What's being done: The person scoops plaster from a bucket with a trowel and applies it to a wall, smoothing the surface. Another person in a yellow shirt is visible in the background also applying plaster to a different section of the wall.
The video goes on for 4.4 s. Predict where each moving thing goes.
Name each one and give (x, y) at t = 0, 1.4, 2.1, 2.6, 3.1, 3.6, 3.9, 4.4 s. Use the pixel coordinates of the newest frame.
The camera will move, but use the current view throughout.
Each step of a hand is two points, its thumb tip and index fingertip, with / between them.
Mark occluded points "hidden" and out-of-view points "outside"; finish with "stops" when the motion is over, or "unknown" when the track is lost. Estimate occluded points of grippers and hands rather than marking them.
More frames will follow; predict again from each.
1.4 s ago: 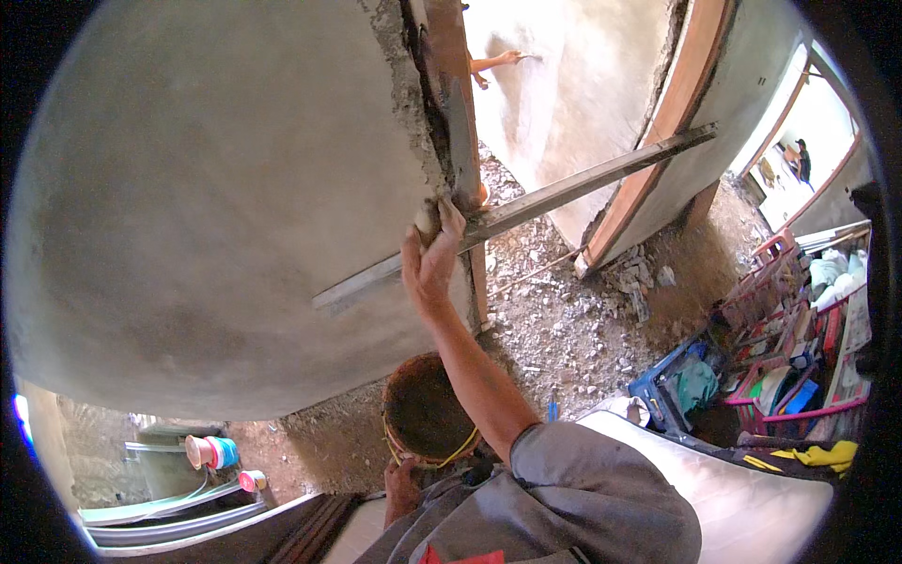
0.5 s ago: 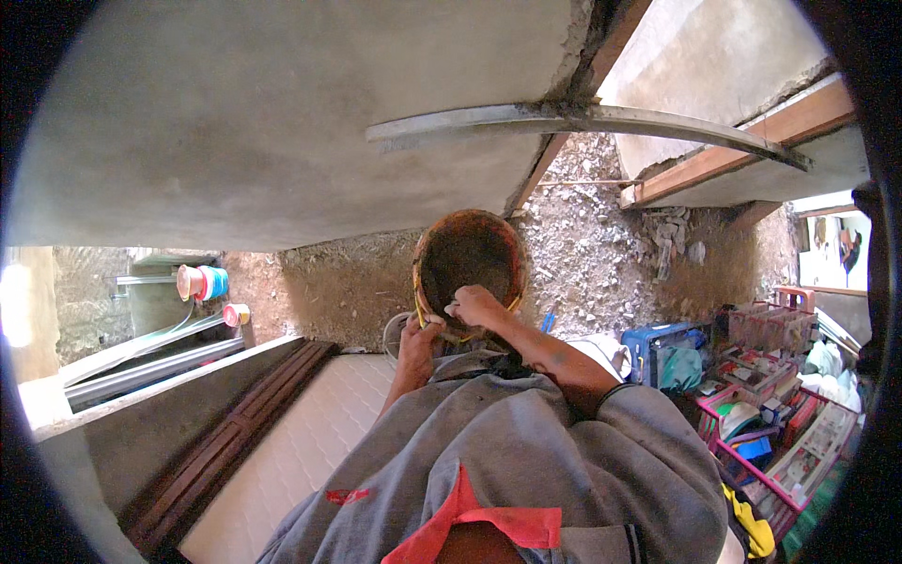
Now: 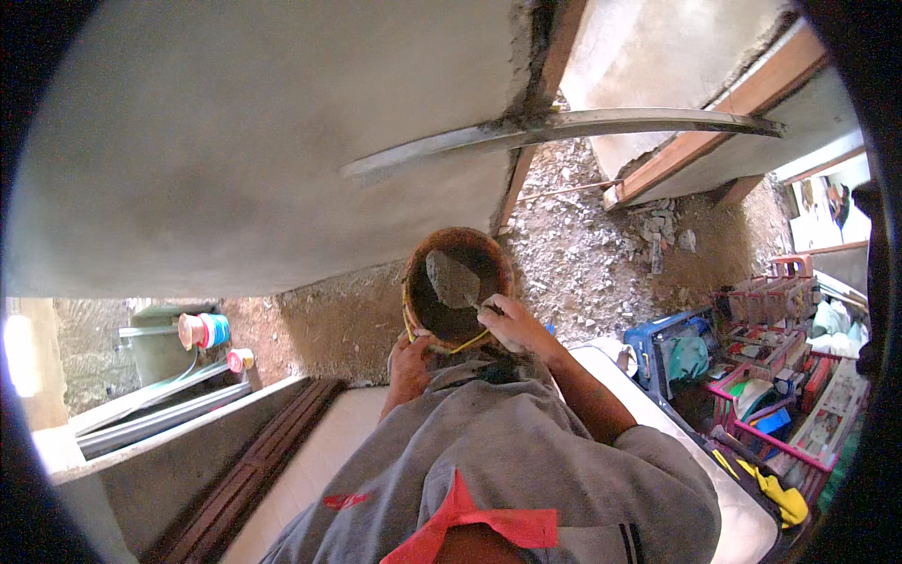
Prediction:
orange plaster bucket with yellow handle: (458, 289) (440, 293) (448, 284) (442, 282) (443, 283) (438, 282) (443, 283) (448, 284)
steel trowel with wooden handle: (464, 289) outside (538, 65) (527, 25) (517, 20) (522, 18) (521, 42) (546, 121)
left hand: (427, 336)/(427, 332) (420, 344)/(417, 339) (419, 331)/(417, 327) (415, 335)/(411, 326) (418, 339)/(416, 329) (413, 336)/(411, 323) (415, 340)/(413, 324) (422, 338)/(421, 331)
right hand: (482, 316)/(484, 317) outside (512, 135)/(541, 107) (505, 58)/(517, 59) (490, 38)/(495, 51) (491, 42)/(504, 41) (493, 77)/(514, 61) (525, 157)/(546, 134)

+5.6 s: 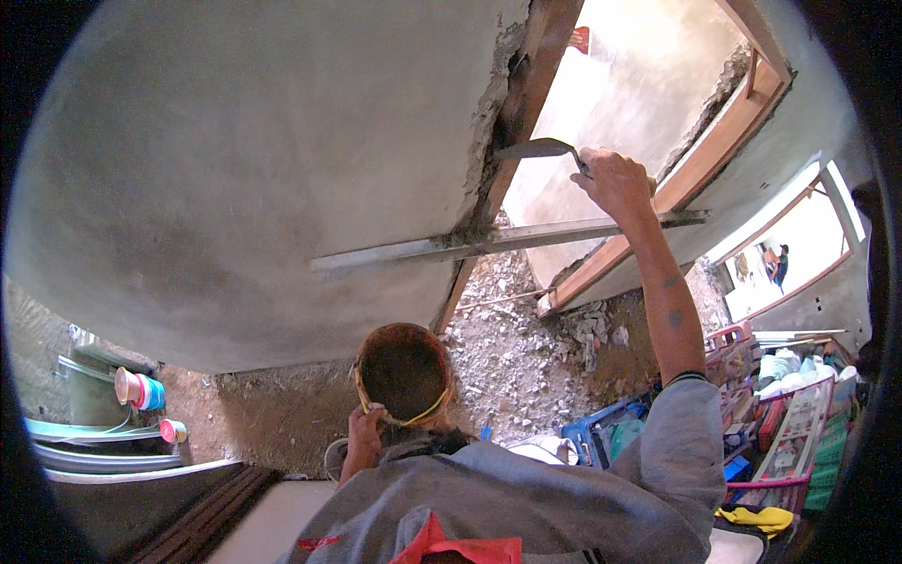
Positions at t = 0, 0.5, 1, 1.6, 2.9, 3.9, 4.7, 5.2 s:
orange plaster bucket with yellow handle: (404, 374) (411, 376) (402, 377) (380, 387) (381, 387) (391, 385) (390, 386) (400, 395)
steel trowel with wooden handle: (557, 151) (566, 165) (496, 201) (471, 219) (416, 204) (487, 249) (483, 260) (421, 370)
left hand: (384, 411)/(382, 408) (387, 412)/(385, 408) (380, 418)/(377, 413) (362, 434)/(359, 430) (364, 432)/(362, 426) (372, 429)/(367, 424) (370, 428)/(370, 427) (381, 446)/(379, 444)
right hand: (579, 176)/(592, 169) (575, 198)/(593, 205) (503, 220)/(491, 236) (470, 242)/(466, 252) (420, 226)/(400, 232) (512, 263)/(511, 266) (515, 277)/(514, 265) (404, 375)/(409, 375)

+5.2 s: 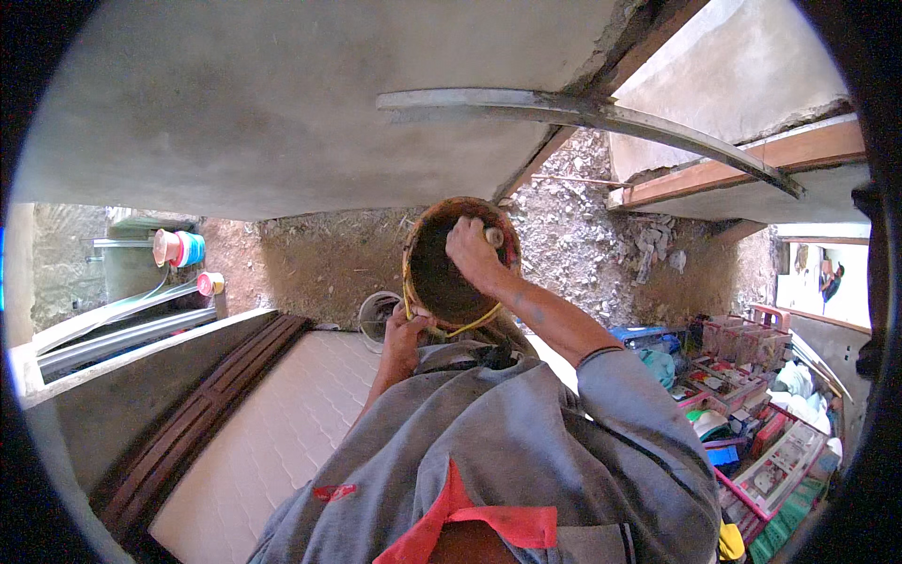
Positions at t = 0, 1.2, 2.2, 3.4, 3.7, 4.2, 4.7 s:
orange plaster bucket with yellow handle: (459, 265) (468, 267) (475, 262) (453, 250) (445, 253) (436, 238) (456, 235)
steel trowel with wooden handle: (486, 240) (455, 291) (454, 284) (722, 97) (594, 100) outside (510, 200)
left hand: (427, 320)/(425, 317) (437, 324)/(437, 323) (443, 317)/(443, 317) (419, 297)/(418, 295) (414, 307)/(413, 299) (409, 304)/(412, 288) (421, 295)/(425, 281)
right hand: (467, 242)/(472, 243) (440, 281)/(457, 284) (442, 277)/(459, 279) (640, 66)/(673, 80) (557, 93)/(560, 96) outside (503, 251)/(515, 237)

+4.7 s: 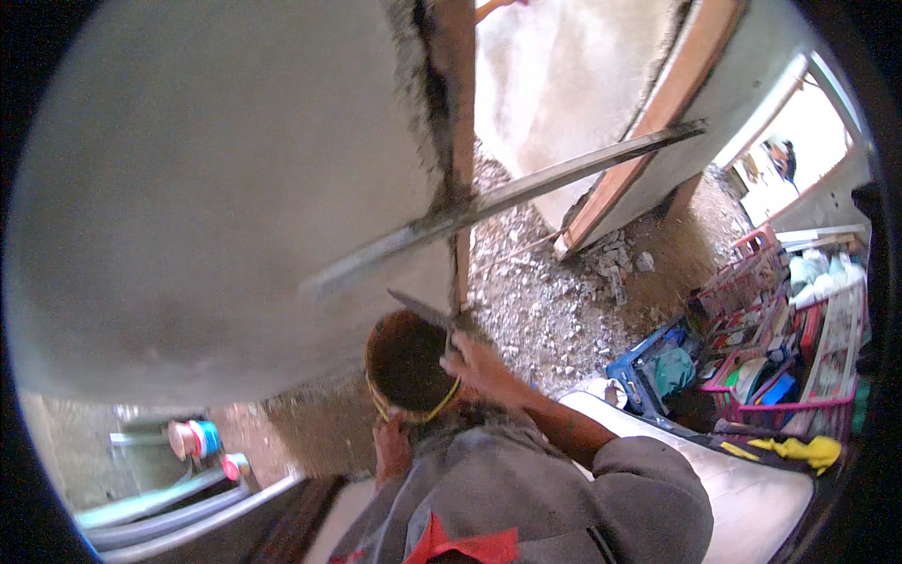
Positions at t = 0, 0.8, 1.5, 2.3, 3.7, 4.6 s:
orange plaster bucket with yellow handle: (413, 365) (431, 377) (422, 377) (420, 378) (419, 363) (425, 363)
steel trowel with wooden handle: (437, 320) (429, 403) (525, 210) (438, 361) (430, 375) (438, 365)
left hand: (405, 425)/(404, 412) (422, 433)/(422, 426) (406, 430)/(395, 417) (384, 421)/(398, 410) (377, 405)/(389, 396) (382, 404)/(399, 393)
right hand: (449, 364)/(455, 347) (417, 402)/(431, 412) (485, 260)/(493, 247) (454, 377)/(457, 365) (445, 384)/(454, 385) (464, 377)/(465, 381)

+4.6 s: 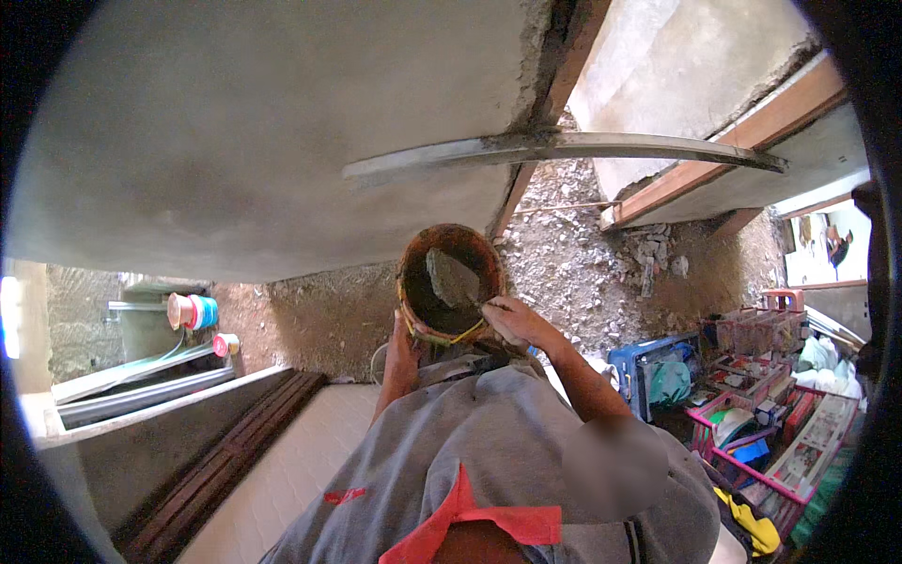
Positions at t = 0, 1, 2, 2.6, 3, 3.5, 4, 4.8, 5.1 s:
orange plaster bucket with yellow handle: (451, 283) (439, 295) (434, 298) (426, 294) (431, 295) (436, 296) (422, 302) (393, 310) (421, 306)
steel trowel with wooden handle: (464, 290) (542, 1) (533, 66) (562, 52) (574, 35) (547, 100) (513, 83) (465, 28) (454, 273)
left hand: (395, 313)/(415, 308) (379, 328)/(400, 321) (372, 336)/(397, 331) (367, 335)/(390, 328) (368, 331)/(392, 326) (371, 334)/(399, 324) (361, 345)/(387, 333) (355, 340)/(385, 330) (364, 357)/(391, 346)
right hand: (486, 310)/(485, 315) (524, 44)/(553, 35) (553, 95)/(523, 92) (606, 74)/(564, 75) (617, 47)/(580, 50) (565, 126)/(543, 133) (502, 110)/(495, 121) (455, 55)/(425, 59) (479, 283)/(484, 272)

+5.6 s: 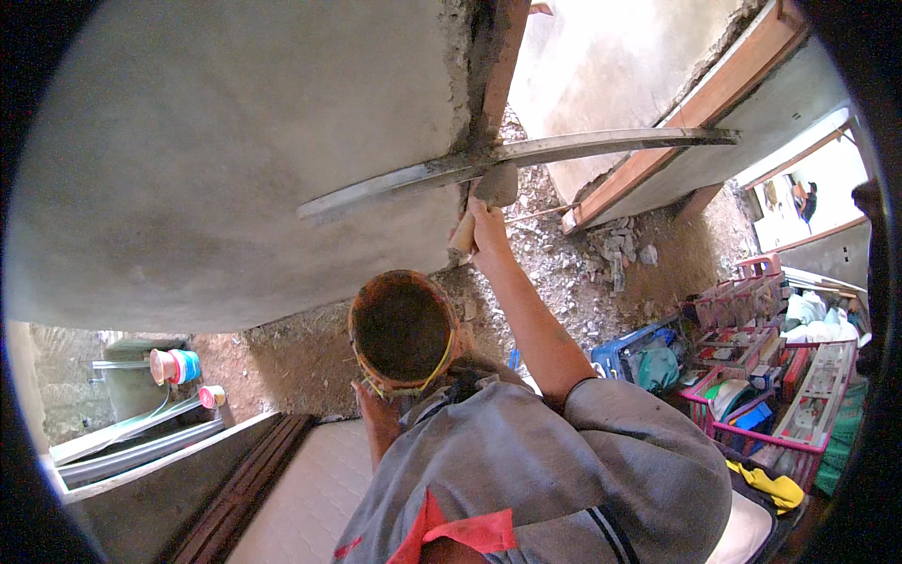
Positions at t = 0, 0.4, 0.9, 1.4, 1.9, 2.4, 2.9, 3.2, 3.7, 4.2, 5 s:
orange plaster bucket with yellow handle: (404, 331) (397, 332) (385, 336) (395, 338) (407, 335) (400, 329) (408, 314) (414, 319) (413, 319) (412, 325) (411, 335)
steel trowel with wooden handle: (488, 197) (485, 191) (440, 182) (445, 272) (408, 362) (412, 341) (616, 131) (491, 45) (466, 157) (464, 84) (417, 362)
left hand: (351, 385)/(373, 374) (349, 388)/(373, 375) (344, 393)/(367, 375) (356, 394)/(379, 381) (363, 392)/(392, 381) (353, 388)/(381, 374) (347, 359)/(385, 350) (343, 359)/(386, 349) (351, 368)/(391, 358) (349, 377)/(384, 365) (364, 385)/(394, 371)
right hand: (476, 197)/(474, 204) (464, 193)/(467, 201) (418, 177)/(420, 180) (439, 308)/(444, 297) (395, 360)/(406, 355) (429, 348)/(436, 352) (529, 179)/(556, 163) (475, 74)/(506, 68) (440, 175)/(439, 174) (383, 175)/(390, 144) (403, 361)/(419, 367)

